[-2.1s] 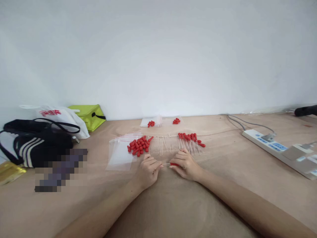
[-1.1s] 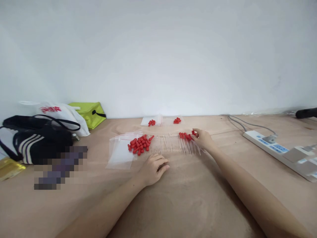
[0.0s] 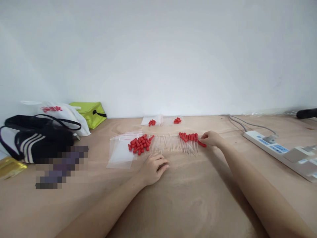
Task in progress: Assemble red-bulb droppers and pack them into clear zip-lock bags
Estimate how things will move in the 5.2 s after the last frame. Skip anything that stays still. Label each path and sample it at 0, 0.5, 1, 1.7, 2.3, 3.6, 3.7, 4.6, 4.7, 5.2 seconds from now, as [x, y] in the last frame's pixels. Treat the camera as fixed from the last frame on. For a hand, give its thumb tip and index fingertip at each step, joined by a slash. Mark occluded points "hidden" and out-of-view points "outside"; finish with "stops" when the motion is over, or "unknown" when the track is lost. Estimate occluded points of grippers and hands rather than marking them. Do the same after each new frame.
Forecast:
red rubber bulb: [201, 140] [202, 133] [190, 139] [181, 144] [179, 152] [174, 163] [173, 163] [175, 167] [175, 164] [177, 154]
clear glass dropper tube: hidden hidden hidden hidden [162, 147] [165, 163] [165, 163] [165, 166] [165, 164] [168, 159]
left hand: [167, 165]/[170, 165] [167, 166]/[170, 165] [162, 157]/[163, 157] [164, 143]/[161, 143] [162, 148]/[161, 150] [158, 162]/[163, 165] [159, 162]/[163, 166] [161, 164]/[159, 169] [161, 163]/[160, 169] [164, 160]/[162, 170]
right hand: [201, 141]/[202, 142] [204, 135]/[201, 134] [187, 142]/[186, 140] [180, 150]/[177, 147] [181, 155]/[176, 146] [173, 166]/[170, 165] [172, 166]/[169, 165] [172, 169]/[170, 168] [172, 168]/[170, 167] [172, 158]/[170, 155]

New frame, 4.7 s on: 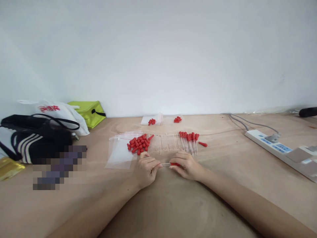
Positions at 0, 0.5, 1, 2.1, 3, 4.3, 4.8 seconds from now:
red rubber bulb: [174, 164] [177, 154] [174, 150] [196, 137] stops
clear glass dropper tube: [164, 164] [167, 159] [166, 157] [196, 147] stops
red rubber bulb: [203, 144] [203, 144] [203, 144] [202, 143] [200, 134] [173, 161] [172, 164]
clear glass dropper tube: hidden hidden hidden hidden [175, 139] [165, 161] [164, 163]
left hand: [161, 164]/[159, 170] [163, 160]/[162, 170] [163, 159]/[165, 166] [174, 154]/[175, 152] [175, 137]/[173, 139] [154, 163]/[165, 162] [153, 163]/[162, 164]
right hand: [171, 168]/[169, 168] [172, 158]/[169, 155] [171, 159]/[170, 153] [197, 140]/[201, 141] [198, 135]/[199, 136] [171, 163]/[166, 165] [169, 168]/[168, 167]

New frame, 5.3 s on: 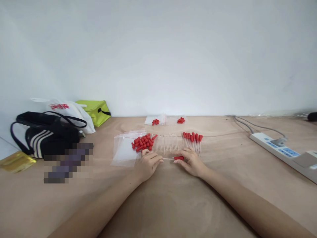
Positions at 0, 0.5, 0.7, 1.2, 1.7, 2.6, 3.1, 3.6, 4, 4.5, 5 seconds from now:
red rubber bulb: [179, 158] [176, 160] [178, 156] [206, 130] [202, 136] hidden hidden hidden hidden hidden hidden
clear glass dropper tube: [168, 159] [167, 161] [169, 160] [207, 142] hidden hidden hidden hidden hidden hidden hidden
red rubber bulb: [155, 138] [155, 138] [155, 138] [155, 138] [155, 138] [155, 138] [155, 138] [155, 138] [154, 136] [163, 137] [163, 157]
clear glass dropper tube: hidden hidden hidden hidden hidden hidden hidden hidden hidden [178, 149] [175, 156]
left hand: [162, 159]/[163, 161] [162, 162]/[162, 166] [165, 161]/[166, 164] [166, 165]/[168, 160] [167, 164]/[168, 163] [167, 164]/[169, 163] [167, 164]/[168, 163] [160, 155]/[160, 155] [156, 136]/[152, 137] [163, 139]/[162, 139] [163, 158]/[167, 157]
right hand: [175, 161]/[173, 157] [172, 163]/[172, 163] [172, 161]/[172, 159] [203, 131]/[204, 128] [191, 140]/[200, 137] [203, 136]/[204, 138] [190, 142]/[189, 143] [188, 139]/[188, 140] [183, 146]/[183, 147] [187, 156]/[179, 152] [180, 159]/[177, 160]

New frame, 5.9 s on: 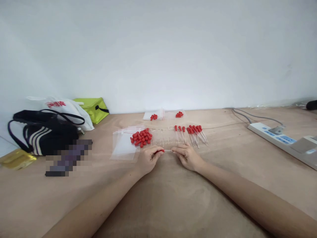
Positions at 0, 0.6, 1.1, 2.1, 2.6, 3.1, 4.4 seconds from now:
red rubber bulb: [161, 151] [163, 156] [164, 156] [202, 131] [198, 132] hidden hidden
clear glass dropper tube: [169, 151] [170, 155] [170, 155] [200, 141] hidden hidden hidden
left hand: [162, 151]/[164, 153] [165, 157]/[166, 159] [166, 157]/[168, 158] [160, 153]/[163, 148] [161, 153]/[163, 150] [161, 154]/[163, 152] [160, 152]/[160, 151]
right hand: [175, 152]/[170, 154] [175, 156]/[173, 159] [172, 157]/[171, 159] [197, 134]/[199, 130] [194, 135]/[194, 135] [192, 135]/[191, 138] [194, 136]/[194, 138]

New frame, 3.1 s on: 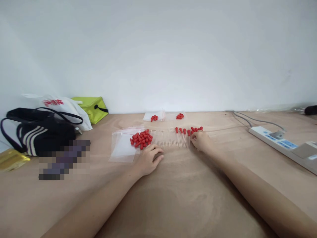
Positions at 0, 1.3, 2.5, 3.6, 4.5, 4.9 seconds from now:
red rubber bulb: hidden hidden [153, 135] [162, 152] [163, 160] [164, 159]
left hand: [162, 156]/[164, 154] [160, 154]/[161, 153] [155, 135]/[153, 136] [163, 154]/[163, 155] [167, 161]/[168, 162] [167, 161]/[169, 162]
right hand: [193, 138]/[192, 141] [195, 138]/[195, 140] [179, 157]/[181, 156] [178, 155]/[173, 156] [175, 160]/[173, 163] [172, 160]/[169, 163]

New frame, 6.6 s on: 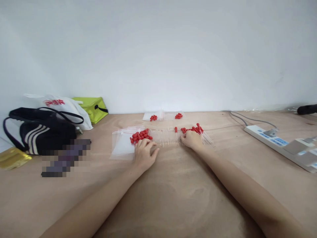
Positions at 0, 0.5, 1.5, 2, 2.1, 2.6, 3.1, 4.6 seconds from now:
red rubber bulb: hidden [149, 138] [161, 150] [164, 155] [164, 155] [163, 158] [165, 145] hidden
clear glass dropper tube: hidden [181, 140] [171, 150] [171, 153] [171, 154] [170, 157] [175, 147] hidden
left hand: [156, 149]/[156, 146] [151, 139]/[152, 137] [162, 153]/[165, 149] [165, 155]/[167, 157] [165, 156]/[167, 158] [166, 159]/[167, 161] [163, 153]/[164, 144] [150, 141]/[147, 141]
right hand: [183, 137]/[185, 139] [183, 139]/[184, 140] [176, 152]/[174, 153] [176, 154]/[173, 156] [177, 154]/[174, 156] [173, 157]/[173, 162] [176, 147]/[176, 149] [185, 144]/[187, 144]

